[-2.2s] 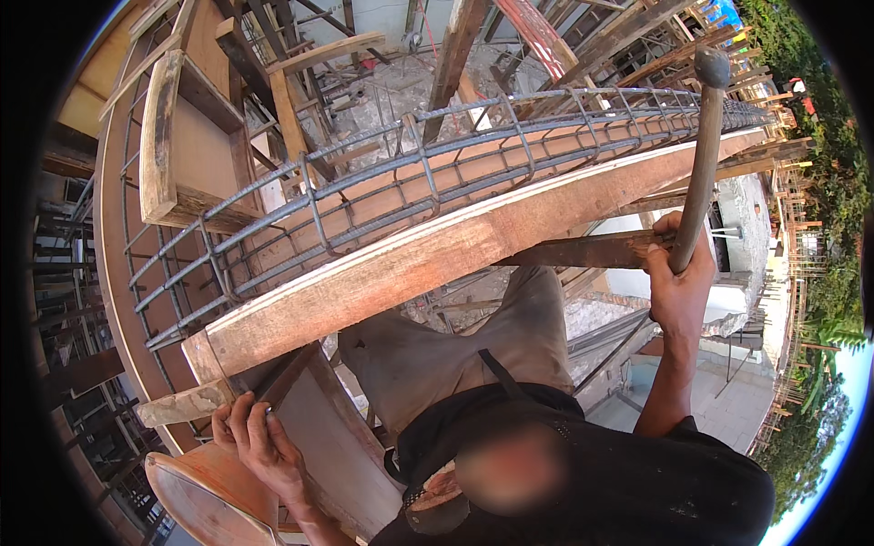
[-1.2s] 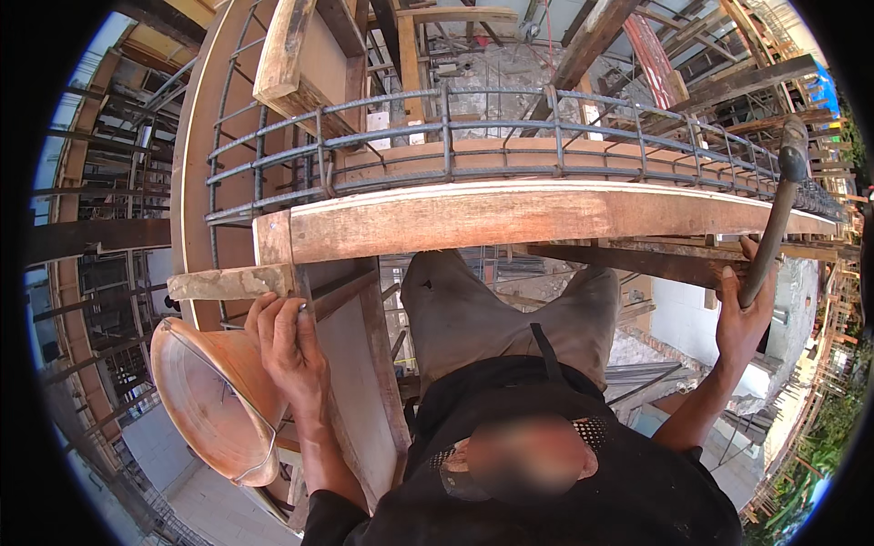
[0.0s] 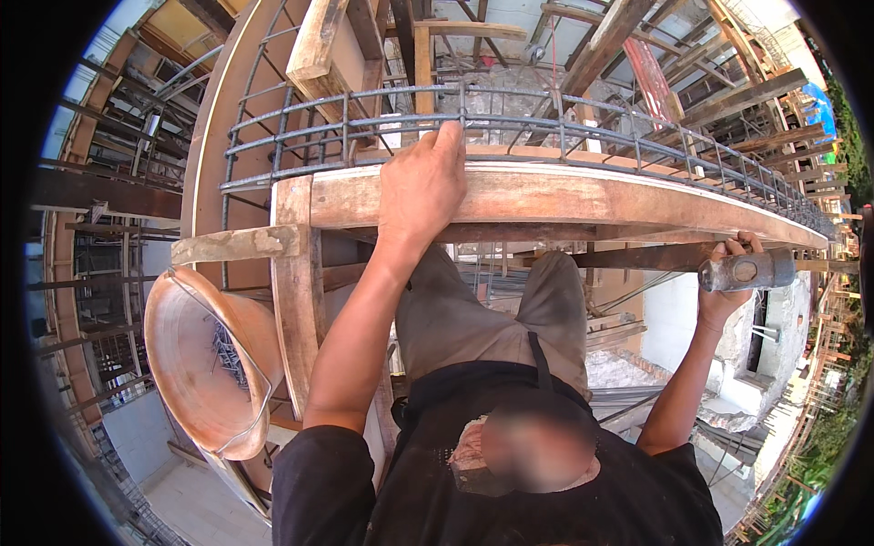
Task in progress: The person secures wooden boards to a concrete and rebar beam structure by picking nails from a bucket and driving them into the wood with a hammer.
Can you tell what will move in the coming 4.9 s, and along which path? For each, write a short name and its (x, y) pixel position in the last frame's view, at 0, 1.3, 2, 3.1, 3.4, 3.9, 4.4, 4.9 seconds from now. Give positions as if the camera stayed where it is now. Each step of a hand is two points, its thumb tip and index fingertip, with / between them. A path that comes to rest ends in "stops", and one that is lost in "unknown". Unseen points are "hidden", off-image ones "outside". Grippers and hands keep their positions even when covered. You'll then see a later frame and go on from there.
hammer with wooden handle: (739, 270) (491, 250) (485, 278) (536, 259) (531, 259) (515, 259) (484, 234) (489, 221)
left hand: (461, 148)/(451, 145) (461, 129)/(458, 119) (435, 272)/(441, 268) (447, 229)/(454, 227) (450, 231)/(455, 229) (439, 234)/(445, 227) (443, 227)/(446, 222) (446, 226)/(442, 224)
right hand: (722, 246)/(728, 238) (510, 258)/(519, 253) (514, 283)/(526, 272) (553, 299)/(564, 301) (548, 299)/(562, 299) (522, 277)/(533, 272) (517, 246)/(524, 237) (521, 238)/(527, 228)

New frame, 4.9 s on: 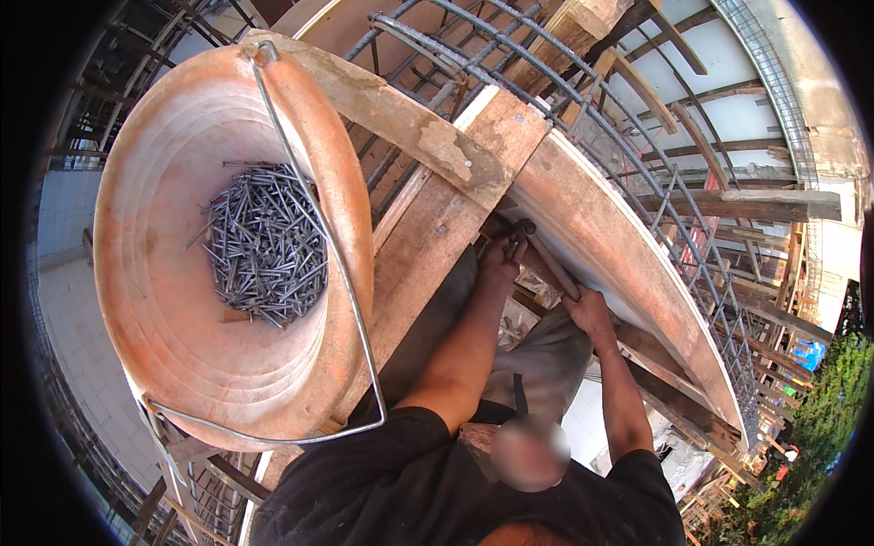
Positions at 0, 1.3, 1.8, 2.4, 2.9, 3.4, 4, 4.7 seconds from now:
hammer with wooden handle: (548, 259) (546, 270) (560, 277) (580, 321) (584, 359) (568, 316) (512, 313) (543, 286)
left hand: (507, 233)/(502, 228) (501, 236)/(502, 231) (496, 235)/(499, 232) (531, 268)/(531, 282) (614, 172)/(568, 156) (627, 196)/(583, 180) (626, 198)/(578, 180) (626, 194)/(574, 178)
right hand: (566, 295)/(574, 288) (567, 298)/(574, 294) (563, 294)/(568, 290) (570, 339)/(578, 340) (546, 334)/(552, 336) (551, 327)/(557, 321) (543, 328)/(545, 324) (557, 313)/(566, 303)

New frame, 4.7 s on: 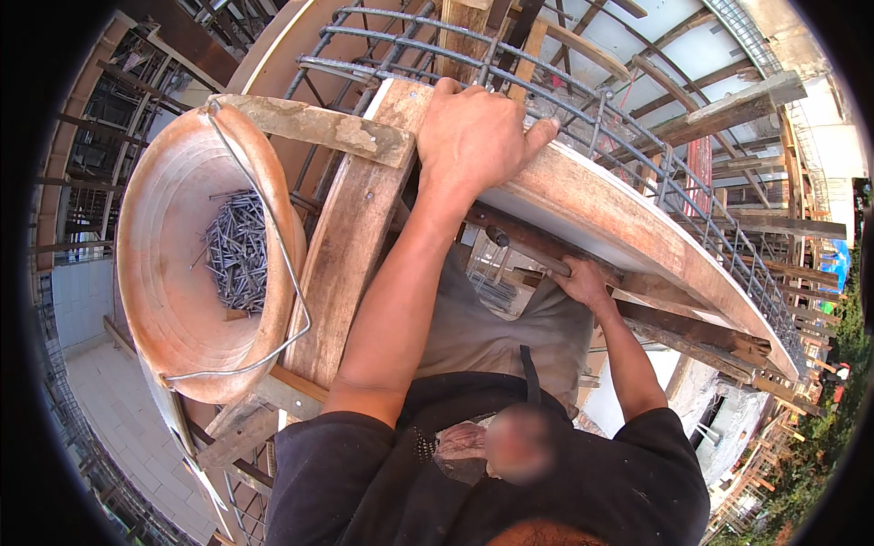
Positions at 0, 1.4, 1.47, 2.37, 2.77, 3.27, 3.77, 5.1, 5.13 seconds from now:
hammer with wooden handle: (533, 254) (530, 249) (536, 252) (511, 253) (510, 259) (554, 258) (548, 256) (538, 249) (548, 249)
right hand: (553, 276)/(560, 264) (516, 273)/(525, 278) (517, 272)/(524, 278) (508, 258)/(520, 247) (507, 253)/(520, 242) (520, 275)/(530, 272) (515, 269)/(527, 260) (525, 277)/(539, 273) (521, 277)/(534, 271)

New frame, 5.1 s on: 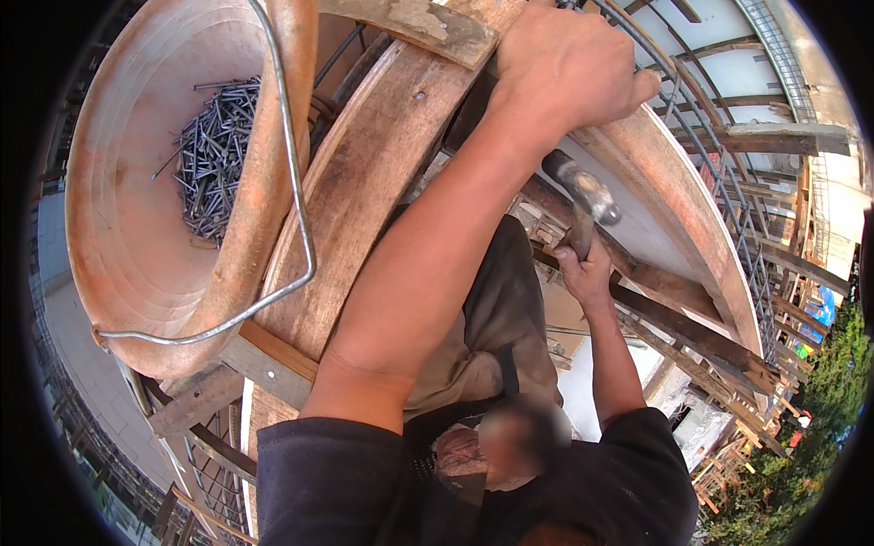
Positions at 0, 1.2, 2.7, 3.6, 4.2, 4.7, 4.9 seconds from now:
hammer with wooden handle: (582, 221) (574, 214) (566, 220) (645, 289) (755, 228) stops
left hand: (646, 81)/(591, 71) (637, 85)/(589, 79) (663, 92)/(602, 79) (657, 91)/(588, 81) (637, 76)/(578, 61) (588, 108)/(578, 135) (509, 206)/(502, 202)
right hand: (548, 245)/(560, 242) (547, 242)/(552, 240) (544, 229)/(554, 225) (610, 299)/(609, 288) (727, 239)/(734, 214) stops

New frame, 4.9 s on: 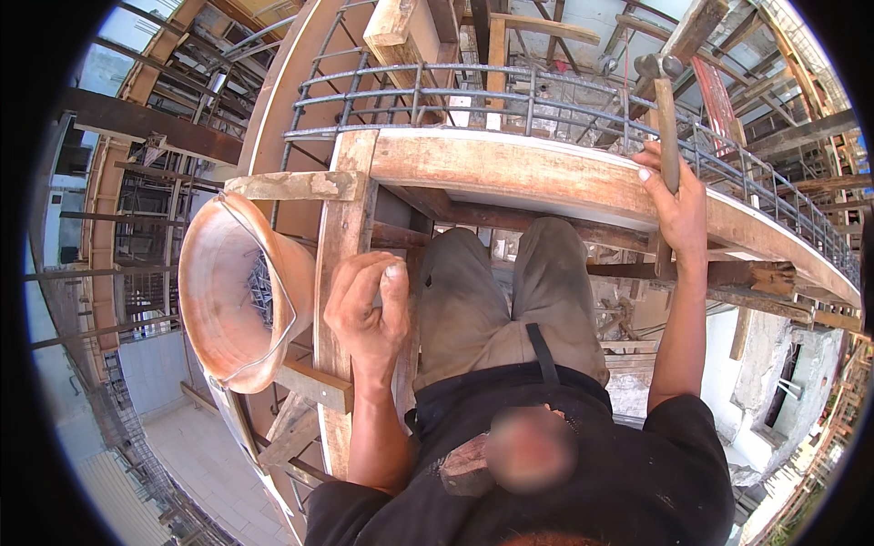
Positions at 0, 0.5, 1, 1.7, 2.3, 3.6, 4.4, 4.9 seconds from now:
hammer with wooden handle: (668, 143) (684, 166) (718, 187) (730, 190) (740, 193) (678, 170) (675, 161) (677, 163)
left hand: (392, 266)/(394, 264) (382, 298)/(339, 247) (391, 319)/(331, 258) unknown
right hand: (644, 172)/(648, 144) (655, 196)/(661, 163) (671, 218)/(675, 180) (695, 266)/(687, 224) (687, 230)/(692, 198) (656, 177)/(661, 149) stops

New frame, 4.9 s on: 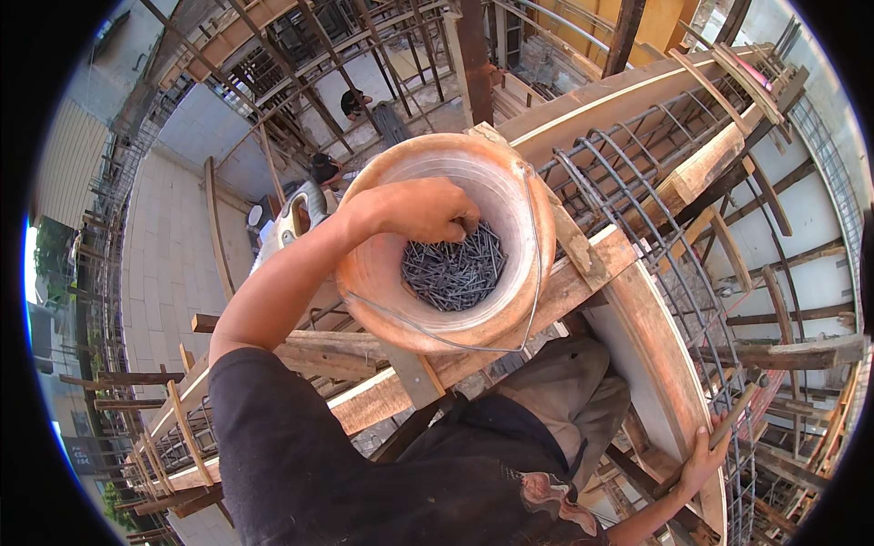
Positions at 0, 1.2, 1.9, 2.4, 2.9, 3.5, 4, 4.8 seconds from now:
hammer with wooden handle: (720, 430) (722, 425) (725, 424) (727, 418) (725, 413) (726, 413) (723, 419) (720, 421)
small bunch of steel nails: (460, 222) hidden hidden hidden hidden hidden (456, 177) (448, 206)
left hand: (453, 235)/(463, 227) (475, 246)/(487, 241) (464, 237)/(477, 227) (481, 256)/(494, 240) (489, 283)/(491, 259) (506, 260)/(508, 244) (471, 173)/(484, 165) (452, 222)/(458, 224)

